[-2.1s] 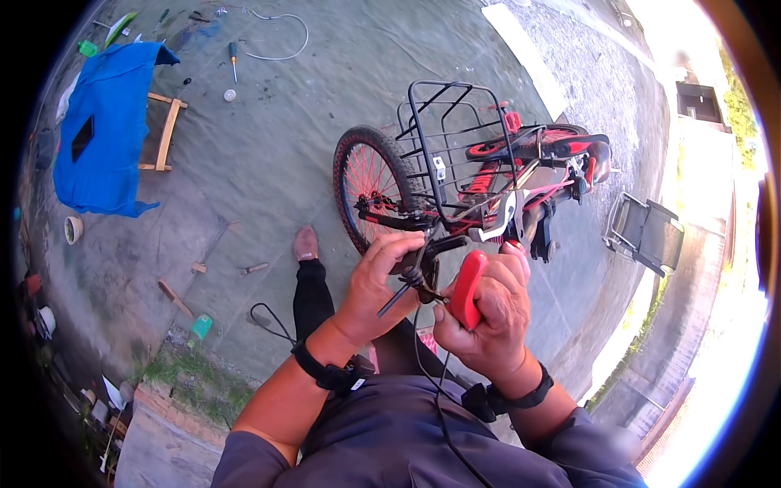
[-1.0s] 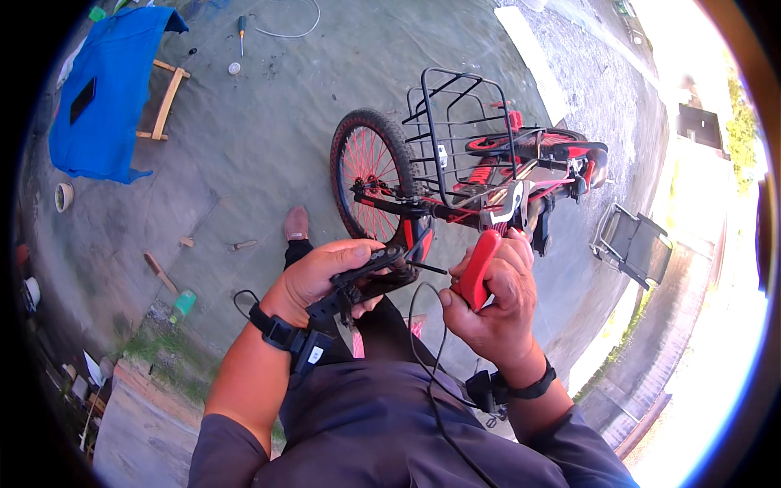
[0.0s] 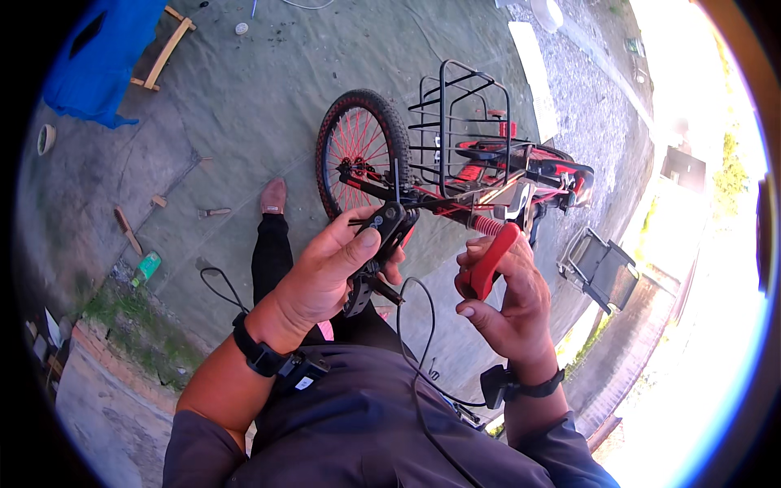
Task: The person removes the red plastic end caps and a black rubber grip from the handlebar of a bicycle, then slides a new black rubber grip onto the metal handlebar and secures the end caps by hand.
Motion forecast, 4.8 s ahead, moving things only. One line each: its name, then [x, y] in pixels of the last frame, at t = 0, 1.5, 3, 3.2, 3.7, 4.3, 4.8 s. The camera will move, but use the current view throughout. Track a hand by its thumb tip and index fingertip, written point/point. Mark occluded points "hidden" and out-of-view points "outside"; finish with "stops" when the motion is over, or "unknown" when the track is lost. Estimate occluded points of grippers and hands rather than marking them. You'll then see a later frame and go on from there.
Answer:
red plastic bar end: [491, 261] [482, 251] [428, 236] [433, 239] [426, 224] [425, 232] [430, 257]
black folding hex key multi-tool: [381, 242] [485, 336] [495, 270] [494, 270] stops
red and black bicycle with basket: [473, 178] [555, 225] [565, 222] [563, 222] [560, 221] stops
left hand: [370, 227]/[395, 216] [472, 357]/[486, 301] [450, 239]/[425, 236] [449, 250]/[427, 237] [445, 225]/[427, 232] [446, 236]/[415, 238] [433, 281]/[425, 248]
right hand: [455, 306]/[474, 255] [505, 350]/[484, 293] [486, 282]/[485, 264] [483, 281]/[486, 264] stops

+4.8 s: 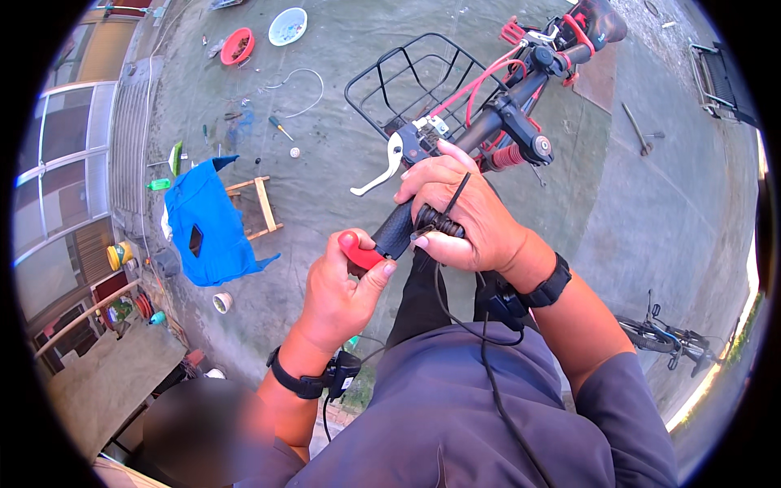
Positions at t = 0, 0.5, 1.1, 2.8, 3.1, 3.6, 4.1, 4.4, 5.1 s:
red plastic bar end: [360, 254] [380, 267] [299, 288] [310, 300] [314, 299] [320, 294] stops
red and black bicycle with basket: [500, 115] [499, 113] [489, 116] [465, 124] stops
left hand: [390, 264]/[367, 247] [397, 265]/[383, 253] [287, 273]/[307, 276] [335, 321]/[318, 278] [341, 320]/[322, 278] [350, 310]/[328, 276] [354, 310]/[331, 275] stops
right hand: [426, 244]/[429, 221] [428, 245]/[430, 224] [427, 245]/[432, 219] [438, 234]/[440, 214] stops

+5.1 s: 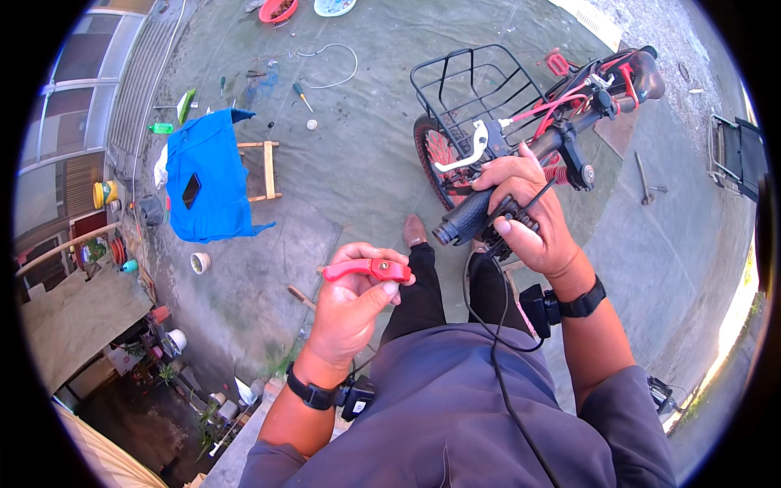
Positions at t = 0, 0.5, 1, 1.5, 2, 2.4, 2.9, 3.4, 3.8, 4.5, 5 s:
red plastic bar end: [366, 268] [376, 273] [386, 254] [384, 269] [410, 274] [423, 241] [428, 236] [430, 233] [417, 231] [426, 263] [423, 257]
black folding hex key multi-tool: [509, 220] [509, 221] [508, 221] [509, 221] [507, 220] [505, 220] [503, 205] [505, 202] [497, 202] [494, 211] [491, 212]
red and black bicycle with basket: [549, 135] [549, 136] [553, 138] [554, 136] [555, 137] [560, 140] [568, 144] [567, 142] [572, 141] stops
left hand: [394, 287]/[377, 254] [400, 293]/[391, 254] [406, 281]/[391, 237] [400, 280]/[398, 255] [410, 275]/[405, 238] [433, 256]/[418, 216] [432, 245]/[419, 211] [446, 237]/[429, 203] [420, 226]/[415, 204] [394, 234]/[418, 226] [395, 229]/[421, 244]
right hand: [497, 228]/[502, 211] [494, 226]/[501, 210] [493, 226]/[499, 209] [491, 227]/[498, 209] [490, 227]/[498, 209] [489, 223]/[495, 204] [484, 215]/[485, 196] [493, 211]/[493, 195] [486, 217]/[483, 194] [487, 227]/[484, 204] [485, 233]/[484, 208]

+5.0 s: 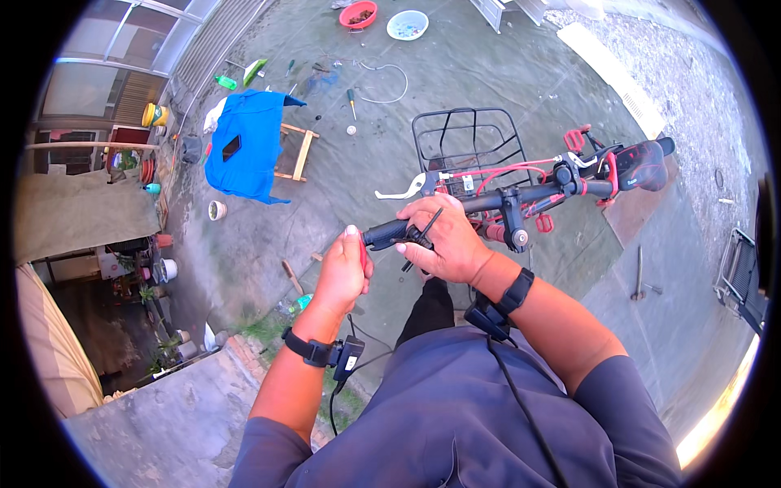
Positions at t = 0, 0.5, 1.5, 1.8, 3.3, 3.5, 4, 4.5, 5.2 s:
red plastic bar end: [364, 254] [369, 254] [362, 260] [364, 261] [368, 265] [370, 264] [364, 261] [360, 238] [360, 237]
left hand: [349, 226]/[367, 245] [355, 237]/[365, 235] [339, 236]/[367, 238] [349, 247]/[367, 246] [358, 235]/[372, 234] [361, 234]/[375, 233] [345, 232]/[367, 235] [367, 228]/[368, 225] [366, 227]/[372, 234]

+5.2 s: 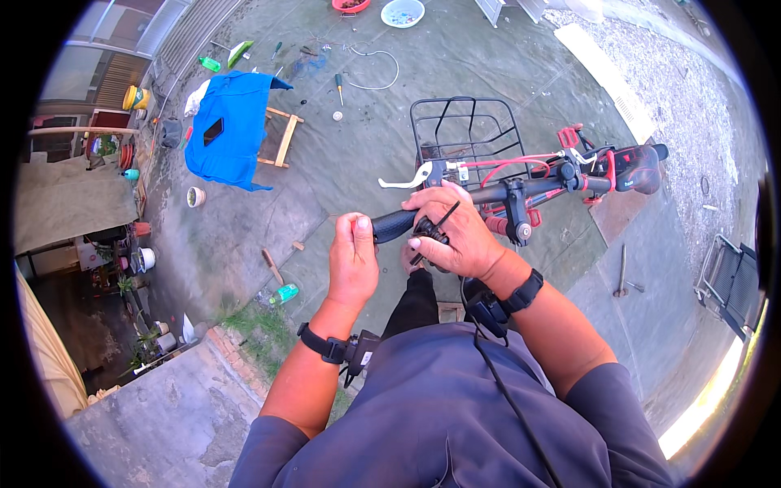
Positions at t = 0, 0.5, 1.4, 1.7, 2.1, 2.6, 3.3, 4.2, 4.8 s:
red plastic bar end: [355, 228] [353, 242] [349, 265] [353, 249] [362, 241] [349, 231] [309, 253] [294, 261] [290, 257]
black folding hex key multi-tool: [430, 231] [431, 232] [432, 232] [443, 232] [473, 218] stops
black rubber grip with red ring: [395, 224] [396, 224] [395, 224] [398, 221] [405, 217] [399, 220] [353, 236] [337, 241] [335, 240]
left hand: [363, 218]/[367, 224] [363, 219]/[368, 225] [341, 229]/[345, 231] [385, 248]/[364, 211] [391, 242]/[375, 214] [379, 223]/[376, 228] [337, 259]/[333, 235] [319, 265]/[314, 242] [316, 259]/[311, 241]

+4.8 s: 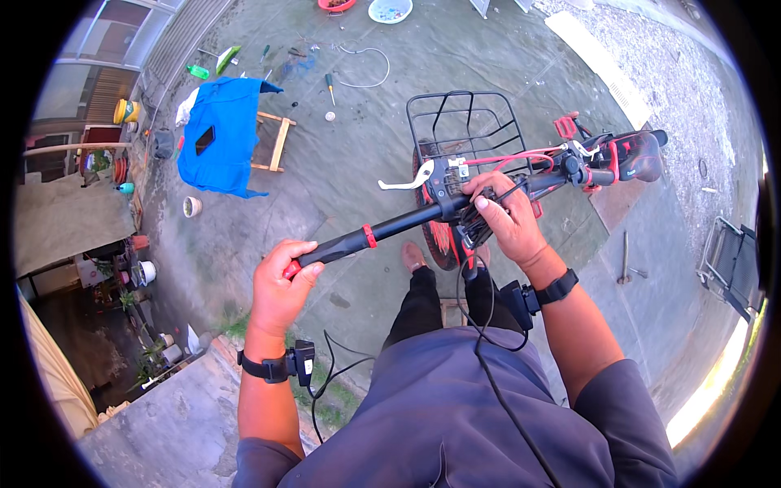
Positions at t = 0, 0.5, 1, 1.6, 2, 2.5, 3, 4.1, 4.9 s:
left hand: [319, 269]/[312, 250] [304, 252]/[310, 243] [306, 261]/[302, 244] [314, 264]/[309, 244] [314, 259]/[310, 242] [308, 253]/[311, 241] [312, 257]/[313, 239] [309, 254]/[311, 240] [313, 268]/[307, 242]

